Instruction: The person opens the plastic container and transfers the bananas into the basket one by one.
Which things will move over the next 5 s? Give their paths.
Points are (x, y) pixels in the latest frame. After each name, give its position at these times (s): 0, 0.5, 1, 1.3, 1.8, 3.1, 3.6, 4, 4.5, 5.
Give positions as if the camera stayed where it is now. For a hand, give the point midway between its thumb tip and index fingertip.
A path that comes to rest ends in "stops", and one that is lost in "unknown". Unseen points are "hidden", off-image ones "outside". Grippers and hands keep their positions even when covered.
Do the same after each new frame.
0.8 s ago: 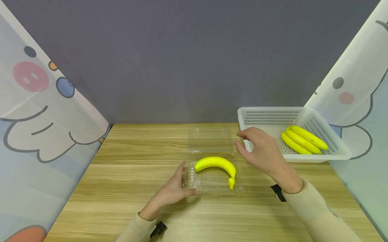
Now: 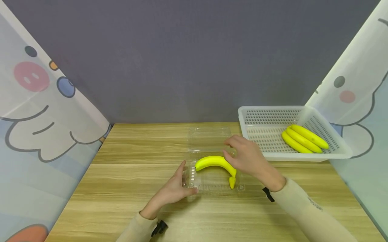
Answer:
yellow banana: (219, 161) (219, 161) (219, 161) (219, 161) (218, 161) (211, 168) stops
right hand: (225, 151) (219, 156) (216, 159) (217, 160) (215, 162) (204, 174) (202, 181) (201, 182) (200, 181) (203, 179)

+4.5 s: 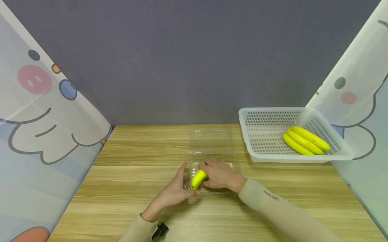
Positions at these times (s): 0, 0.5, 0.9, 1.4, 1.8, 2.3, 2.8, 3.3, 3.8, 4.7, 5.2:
yellow banana: (210, 172) (211, 171) (211, 170) (212, 167) (212, 165) (213, 164) (217, 164) (221, 159) (227, 152) (239, 139) (246, 135)
right hand: (201, 183) (204, 180) (204, 179) (205, 176) (207, 174) (208, 172) (211, 173) (217, 167) (223, 158) (235, 145) (243, 141)

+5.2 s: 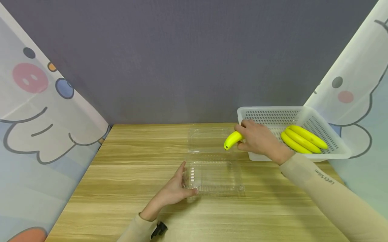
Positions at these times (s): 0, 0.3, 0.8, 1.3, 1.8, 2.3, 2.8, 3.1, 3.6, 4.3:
yellow banana: (244, 134) (250, 133) (258, 129) (267, 126) (274, 126) (279, 128) (280, 129) (280, 130) (278, 133) (273, 136)
right hand: (241, 140) (247, 139) (255, 134) (263, 130) (271, 129) (276, 131) (278, 132) (278, 133) stops

